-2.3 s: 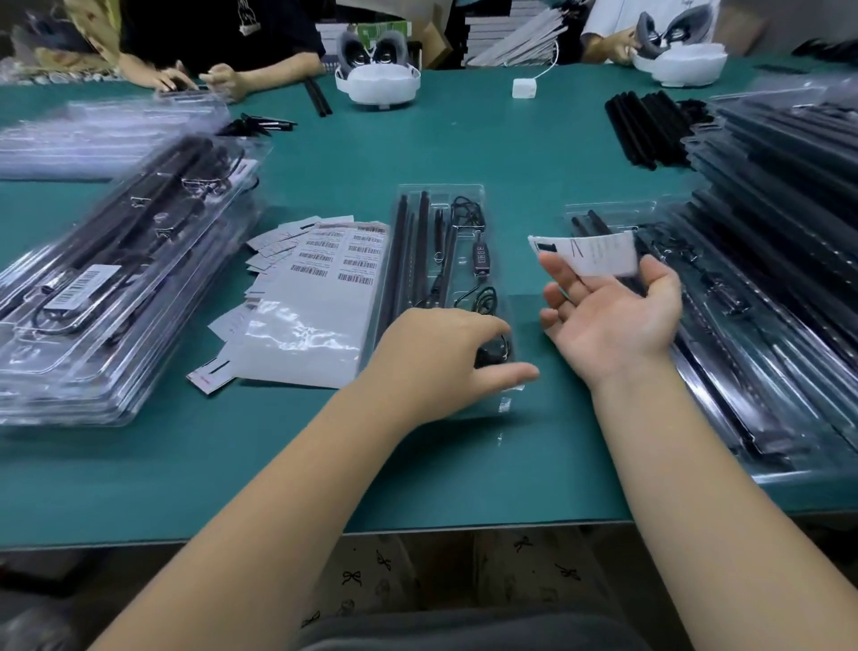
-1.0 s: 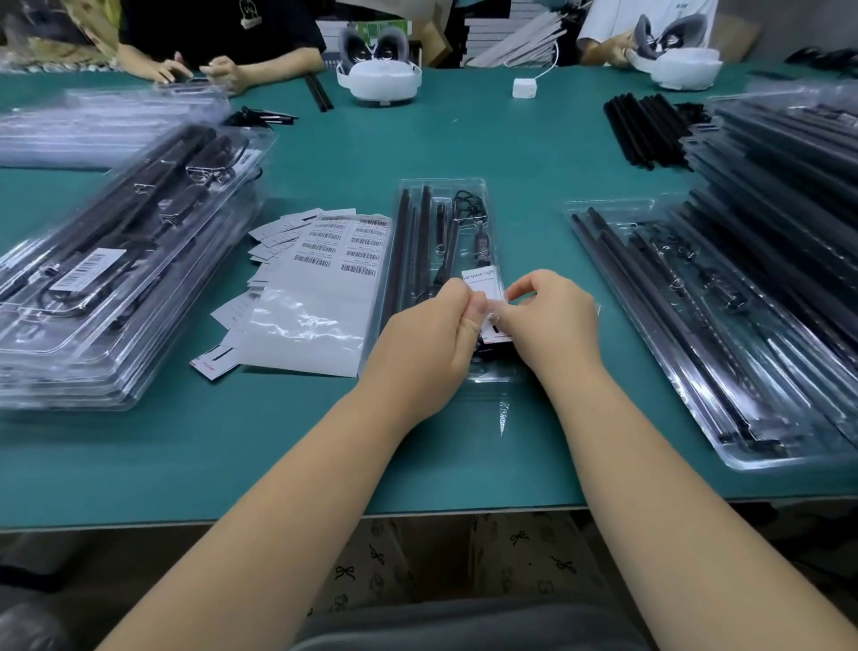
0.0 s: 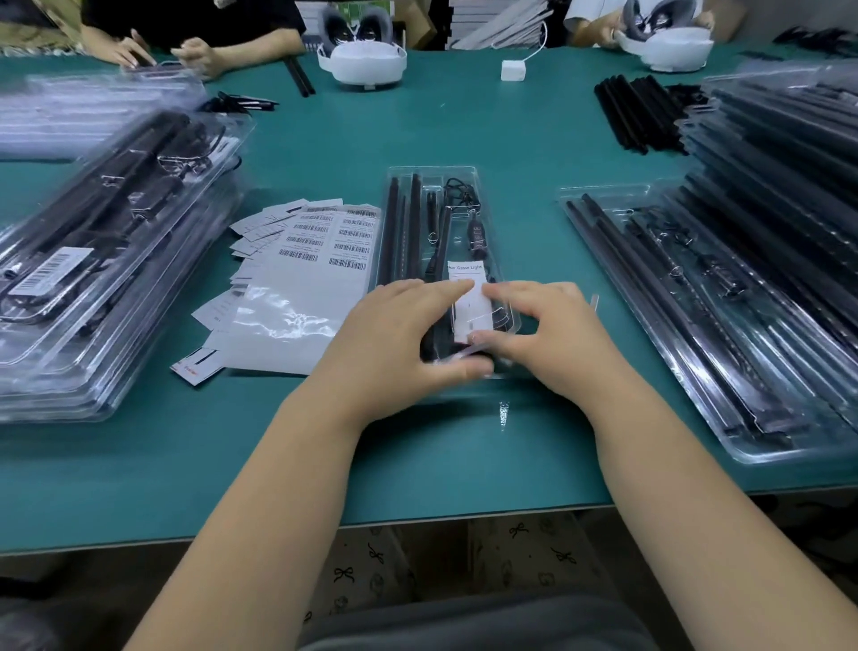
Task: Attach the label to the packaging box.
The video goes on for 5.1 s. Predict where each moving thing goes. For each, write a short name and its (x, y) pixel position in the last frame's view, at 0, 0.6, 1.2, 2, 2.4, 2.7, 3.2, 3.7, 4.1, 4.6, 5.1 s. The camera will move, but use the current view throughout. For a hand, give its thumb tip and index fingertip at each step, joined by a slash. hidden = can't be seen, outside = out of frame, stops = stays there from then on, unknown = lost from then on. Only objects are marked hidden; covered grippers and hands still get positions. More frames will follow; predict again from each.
left hand: (494, 368)/(470, 284) (489, 369)/(472, 296) (485, 369)/(477, 298) (501, 382)/(499, 308) (501, 380)/(475, 300) (506, 374)/(462, 333) (504, 356)/(493, 329) (483, 321)/(475, 322) (488, 331)/(469, 334) (505, 358)/(497, 330) (500, 376)/(495, 319)
right hand: (465, 334)/(476, 279) (501, 331)/(495, 332) (483, 329)/(502, 318) (508, 304)/(480, 288) (510, 306)/(510, 278) (513, 300)/(512, 304) (513, 337)/(515, 336) (484, 341)/(518, 330) (484, 321)/(509, 314) (514, 318)/(482, 311) (510, 293)/(502, 320)

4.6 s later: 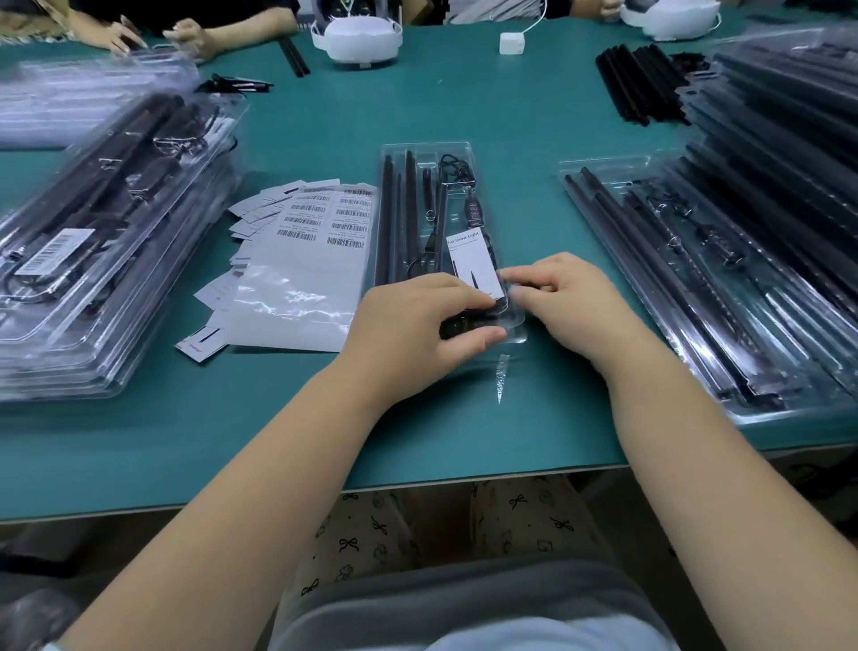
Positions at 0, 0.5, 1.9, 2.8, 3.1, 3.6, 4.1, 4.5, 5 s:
clear plastic blister package with black rods and cable: (434, 239) (434, 240) (440, 239) (409, 155) (418, 201) (424, 169) (447, 209) (443, 193) (431, 223)
small white product label card: (475, 264) (472, 263) (477, 270) (391, 212) (358, 190) (370, 192) (422, 238) (425, 222) (413, 247)
left hand: (501, 328)/(494, 302) (497, 347)/(492, 293) (467, 329)/(472, 333) (376, 224)/(367, 218) (322, 216)/(319, 215) (360, 243)/(355, 247) (393, 246)/(414, 249) (389, 235)/(412, 233) (397, 231)/(441, 249)
right hand: (511, 292)/(479, 285) (507, 267)/(500, 294) (519, 279)/(496, 266) (481, 270)/(475, 274) (485, 251)/(520, 233) (424, 208)/(443, 182) (487, 247)/(469, 215) (489, 242)/(464, 204) (478, 253)/(446, 224)

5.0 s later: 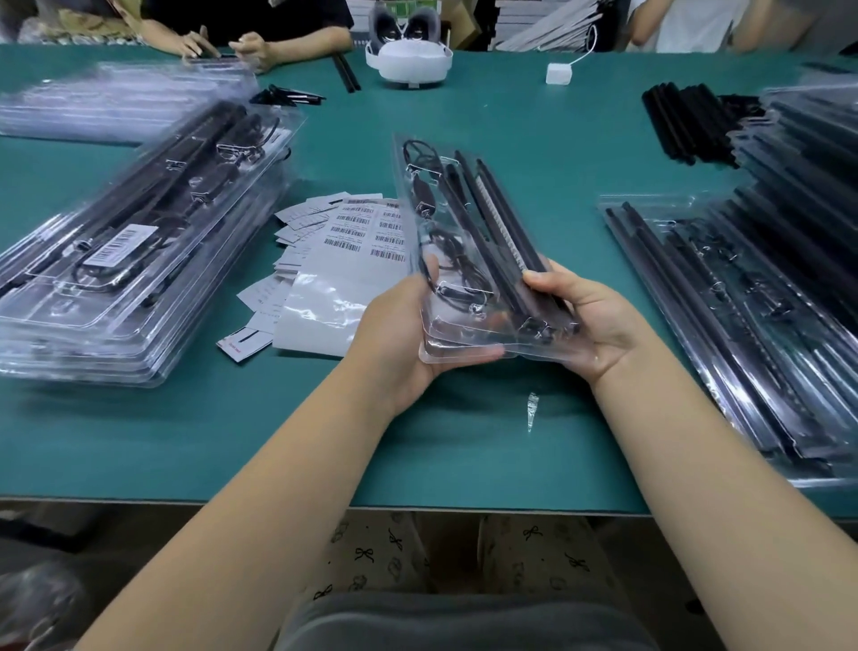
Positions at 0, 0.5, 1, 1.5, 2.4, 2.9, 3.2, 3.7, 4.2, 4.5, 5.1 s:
clear plastic blister package with black rods and cable: (475, 248) (471, 248) (481, 233) (482, 225) (487, 238) (491, 237) (494, 228) (508, 236) (495, 237) (476, 251) (472, 261)
left hand: (442, 254)/(482, 275) (452, 251)/(511, 266) (415, 243)/(470, 262) (416, 236)/(455, 249) (419, 261)/(455, 282) (451, 264)/(472, 285) (454, 263)/(473, 288) (441, 258)/(455, 289) (467, 267)/(464, 299) (456, 275)/(462, 287) (472, 293)/(464, 316)
right hand: (519, 283)/(488, 250) (518, 281)/(493, 256) (528, 273)/(515, 249) (530, 272)/(505, 240) (518, 275)/(504, 243) (522, 274)/(509, 243) (525, 272)/(512, 239) (528, 273)/(524, 240) (523, 277)/(514, 245) (551, 271)/(487, 307) (460, 311)/(453, 331)

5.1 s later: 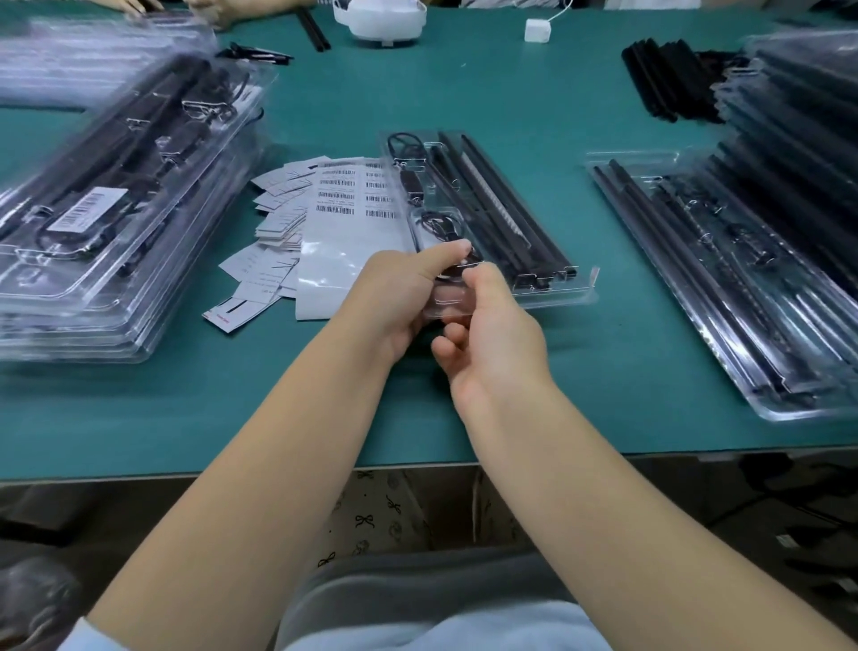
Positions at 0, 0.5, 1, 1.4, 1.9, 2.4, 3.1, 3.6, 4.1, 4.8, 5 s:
clear plastic blister package with black rods and cable: (469, 215) (470, 216) (472, 213) (475, 210) (475, 216) (507, 175) (505, 201) (515, 201) (537, 199) (535, 172) (541, 212)
small white product label card: (442, 235) (444, 234) (443, 233) (446, 227) (450, 233) (474, 219) (463, 235) (469, 245) (486, 229) (480, 221) (499, 230)
left hand: (469, 250)/(463, 273) (472, 248)/(466, 269) (470, 249)/(468, 268) (473, 238)/(472, 265) (470, 256)/(471, 269) (496, 245)/(478, 252) (496, 285)/(467, 258) (502, 287)/(438, 185) (506, 282)/(488, 277) (491, 292)/(492, 263) (498, 266)/(497, 271)
right hand: (458, 268)/(453, 288) (463, 272)/(463, 291) (455, 274)/(458, 287) (453, 266)/(455, 274) (513, 278)/(492, 293) (523, 242)/(542, 247) (511, 254)/(535, 266) (513, 265)/(534, 272) (529, 252)/(539, 260) (526, 242)/(534, 248) (543, 252)/(552, 269)

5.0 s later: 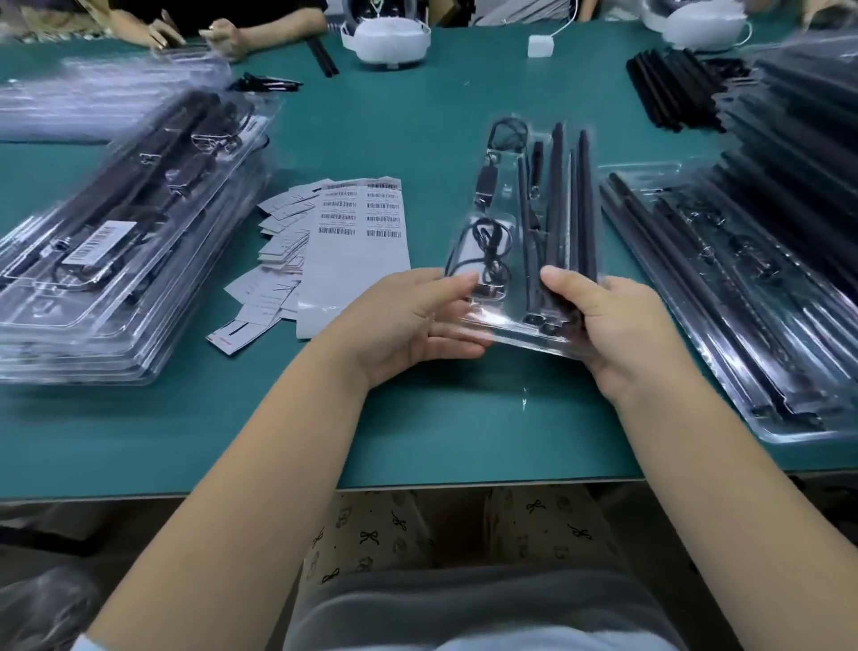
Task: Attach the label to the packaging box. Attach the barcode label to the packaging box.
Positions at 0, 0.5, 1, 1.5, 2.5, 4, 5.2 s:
clear plastic blister package with black rods and cable: (527, 235) (528, 266) (526, 269) (520, 279) (515, 290) stops
small white product label card: (483, 255) (492, 290) (490, 297) (488, 317) (483, 338) hidden hidden
glossy backing sheet of barcode stickers: (354, 254) (354, 254) (354, 254) (357, 260) (443, 259) (345, 285) (345, 285)
small white barcode sticker: (337, 227) (337, 227) (337, 227) (336, 228) (435, 247) (548, 159) (473, 191)
left hand: (484, 289)/(487, 292) (489, 349)/(481, 348) (498, 357)/(486, 336) (342, 252)/(290, 212) (449, 274)/(419, 284) (555, 312)/(509, 250) (551, 332)/(510, 256)
right hand: (534, 272)/(543, 289) (549, 300)/(562, 315) (547, 290)/(555, 243) (540, 286)/(545, 309) (434, 245)/(424, 227) (546, 163)/(562, 158) (473, 184)/(480, 187)

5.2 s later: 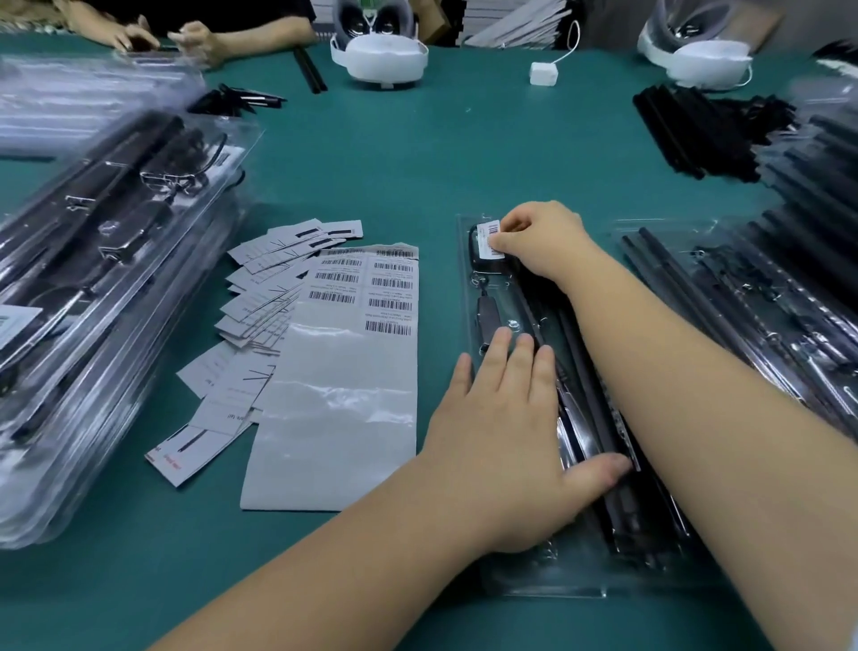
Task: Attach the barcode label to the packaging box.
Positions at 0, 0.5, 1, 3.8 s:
clear plastic blister package with black rods and cable: (556, 383) (556, 383) (556, 383) outside
small white barcode sticker: (489, 239) (486, 250) hidden (228, 164)
left hand: (618, 457)/(548, 336) (618, 457)/(549, 334) (612, 452)/(545, 337) outside
right hand: (491, 233)/(497, 234) (469, 219)/(497, 205) (452, 266)/(464, 226) (283, 129)/(326, 144)

